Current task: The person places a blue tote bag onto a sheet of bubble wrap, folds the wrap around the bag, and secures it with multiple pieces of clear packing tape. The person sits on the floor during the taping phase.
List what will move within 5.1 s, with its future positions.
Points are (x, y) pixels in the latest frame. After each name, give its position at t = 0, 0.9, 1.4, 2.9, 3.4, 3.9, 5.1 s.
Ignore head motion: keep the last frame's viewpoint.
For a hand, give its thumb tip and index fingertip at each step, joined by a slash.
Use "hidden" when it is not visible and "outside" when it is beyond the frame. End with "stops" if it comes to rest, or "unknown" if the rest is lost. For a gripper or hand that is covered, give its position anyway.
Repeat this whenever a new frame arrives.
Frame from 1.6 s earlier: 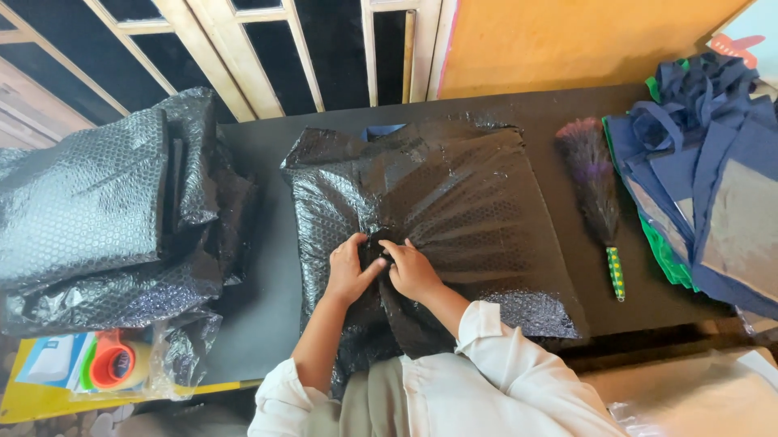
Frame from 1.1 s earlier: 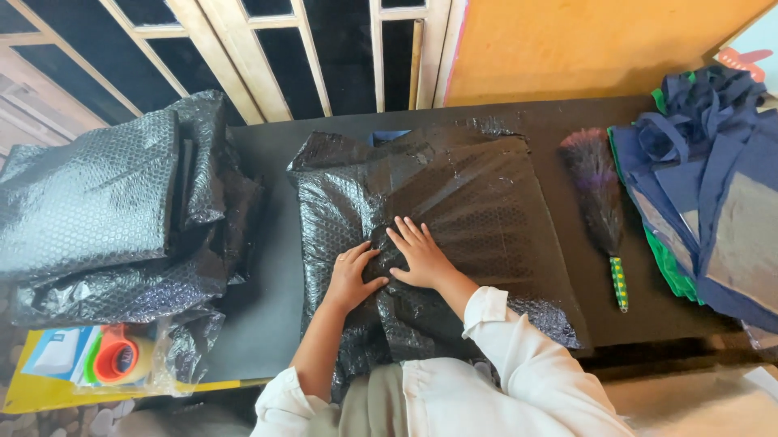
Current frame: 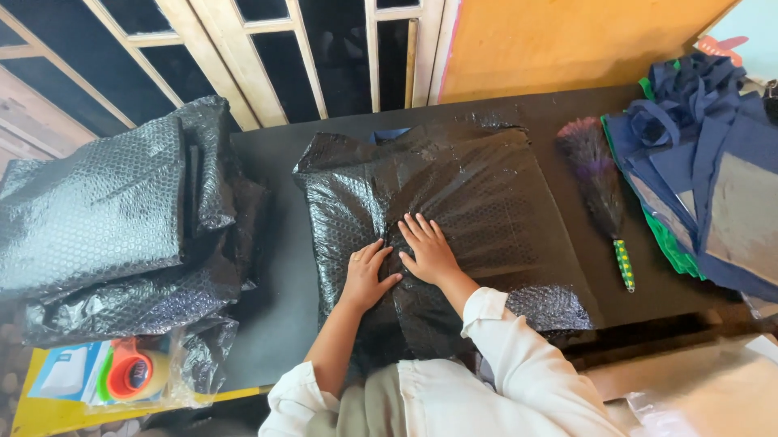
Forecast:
orange tape dispenser: (135, 371) (135, 371) (135, 371) (112, 364) (190, 418) (298, 386) (331, 354)
left hand: (401, 277)/(391, 248) (402, 293)/(394, 255) (366, 318)/(357, 301) (146, 368)/(87, 363) outside/(174, 394) (327, 423)/(287, 352) (339, 389)/(315, 390)
right hand: (401, 256)/(397, 224) (415, 317)/(410, 286) (434, 319)/(424, 289) (304, 372)/(294, 366) (274, 355)/(257, 332) (315, 341)/(315, 338) (394, 294)/(400, 297)

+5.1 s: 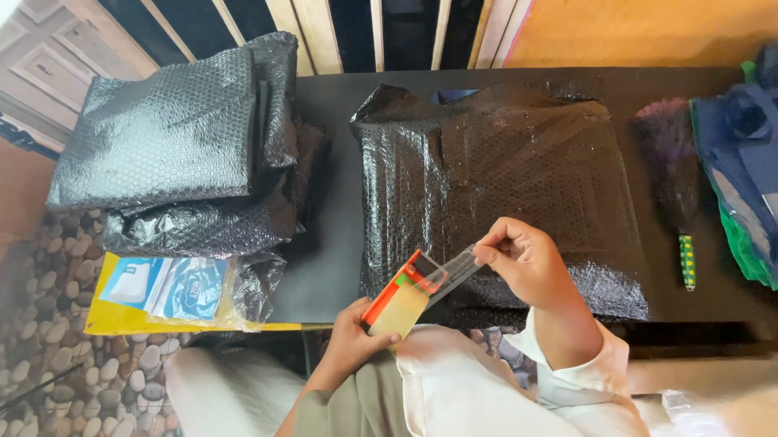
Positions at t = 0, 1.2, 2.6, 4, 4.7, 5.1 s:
orange tape dispenser: (399, 300) (415, 308) (299, 288) (312, 277) stops
strip of clear tape: (453, 272) (473, 255) (429, 288) (473, 189) (456, 184) (456, 185)
left hand: (400, 334)/(376, 332) (409, 357)/(401, 332) (321, 308)/(298, 291) (457, 186)/(458, 180) (444, 182)/(444, 179) (438, 182)/(440, 179)
right hand: (478, 248)/(485, 252) (492, 230)/(506, 231) (435, 314)/(444, 310) (487, 191)/(491, 188) (472, 190)/(475, 189) (473, 185)/(480, 167)

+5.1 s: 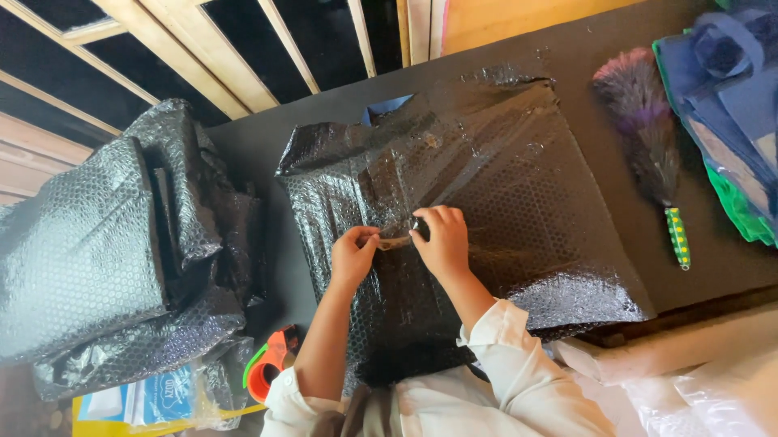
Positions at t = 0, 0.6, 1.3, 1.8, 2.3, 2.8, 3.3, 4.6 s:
left hand: (376, 239)/(378, 233) (377, 235)/(381, 231) (385, 243)/(386, 239) (387, 241)/(388, 237) (379, 244)/(381, 239) (382, 245)/(383, 239) (387, 240)/(387, 239) (377, 270)/(360, 238)
right hand: (414, 234)/(416, 215) (390, 258)/(393, 227) (376, 189)/(367, 173) (382, 154)/(389, 147) (372, 169)/(371, 166) (404, 246)/(399, 236) (403, 247)/(399, 238) (421, 257)/(416, 223)

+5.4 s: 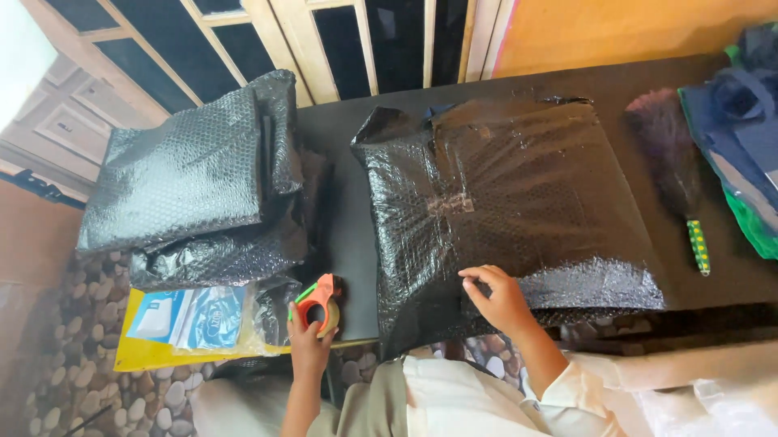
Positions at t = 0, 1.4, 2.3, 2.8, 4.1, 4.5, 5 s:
orange tape dispenser: (316, 311) (470, 378) (493, 363) (443, 400) outside outside outside
strip of clear tape: hidden hidden hidden (463, 360) (361, 389) (356, 393) (290, 373)
left hand: (335, 329)/(320, 334) (465, 410)/(463, 371) (506, 384)/(474, 359) (463, 421)/(440, 432) outside outside outside
right hand: (467, 283)/(459, 275) (504, 336)/(487, 333) (535, 339)/(536, 342) (469, 356)/(467, 344) (350, 373)/(359, 369) (360, 385)/(367, 382) (287, 360)/(289, 358)

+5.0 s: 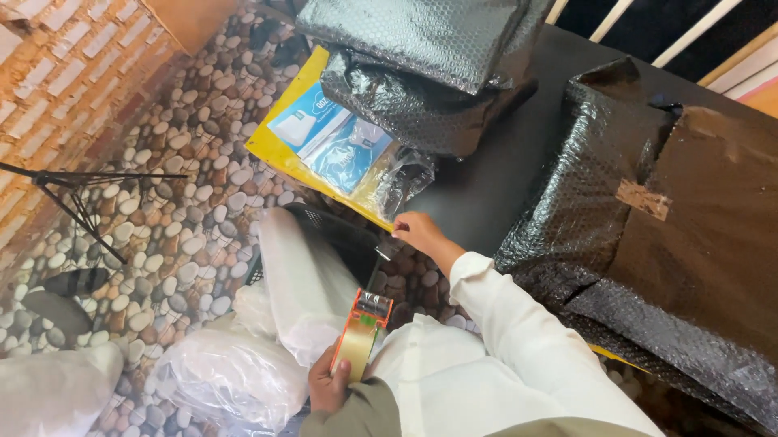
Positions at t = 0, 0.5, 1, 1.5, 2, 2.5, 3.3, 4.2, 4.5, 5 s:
orange tape dispenser: (361, 336) (337, 340) (365, 320) (434, 335) (469, 342) (485, 345) (478, 339) (487, 336) (485, 333) (481, 326)
strip of clear tape: (390, 245) (378, 226) (383, 234) (383, 234) (383, 234) hidden hidden hidden hidden hidden
left hand: (345, 360)/(345, 339) (325, 361)/(333, 357) (355, 340)/(358, 344) (428, 351)/(408, 362) (465, 359)/(441, 369) (481, 364)/(453, 374) (470, 357)/(453, 366) (480, 358)/(466, 364) (483, 356)/(473, 362) (481, 348)/(458, 360)
right hand: (393, 233)/(396, 233) (383, 216)/(385, 214) (412, 228)/(416, 214) (475, 286)/(447, 293) (518, 308)/(503, 306) (535, 302)/(522, 301) (537, 313)/(522, 302) (533, 323)/(512, 291) (520, 314)/(511, 293) (518, 300)/(523, 304)

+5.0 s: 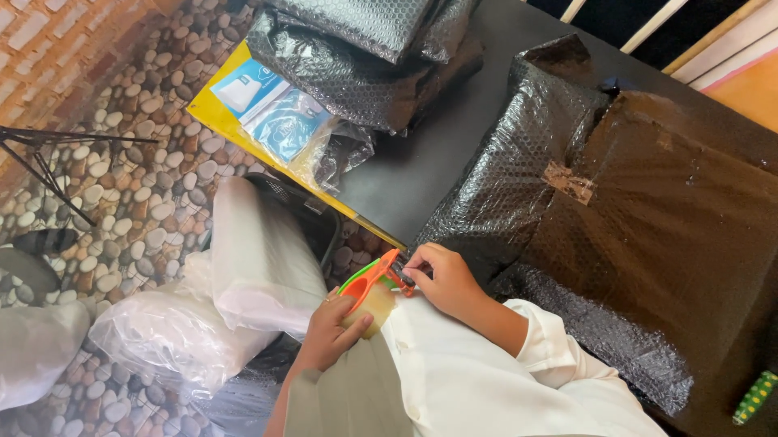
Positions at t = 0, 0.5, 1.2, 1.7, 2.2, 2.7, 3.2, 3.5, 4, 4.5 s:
orange tape dispenser: (373, 294) (361, 295) (342, 302) (329, 314) (321, 316) (312, 317) (302, 313) (297, 312) (272, 307) (256, 309)
strip of clear tape: hidden (396, 284) (411, 258) (382, 256) (368, 261) (365, 263) (353, 262) (345, 272) (331, 224) (340, 219)
left hand: (368, 315)/(347, 324) (366, 317)/(341, 324) (340, 319)/(326, 330) (317, 337)/(304, 345) (306, 338)/(290, 347) (297, 334)/(294, 343) (286, 332)/(289, 337) (280, 338)/(297, 331) (253, 328)/(276, 298) (238, 330)/(258, 303)
right hand: (409, 270)/(412, 274) (405, 281)/(414, 286) (442, 235)/(458, 235) (398, 231)/(412, 231) (384, 237)/(398, 235) (376, 241)/(389, 240) (360, 241)/(374, 240) (347, 268)/(358, 269) (335, 211)/(341, 209) (343, 205)/(351, 203)

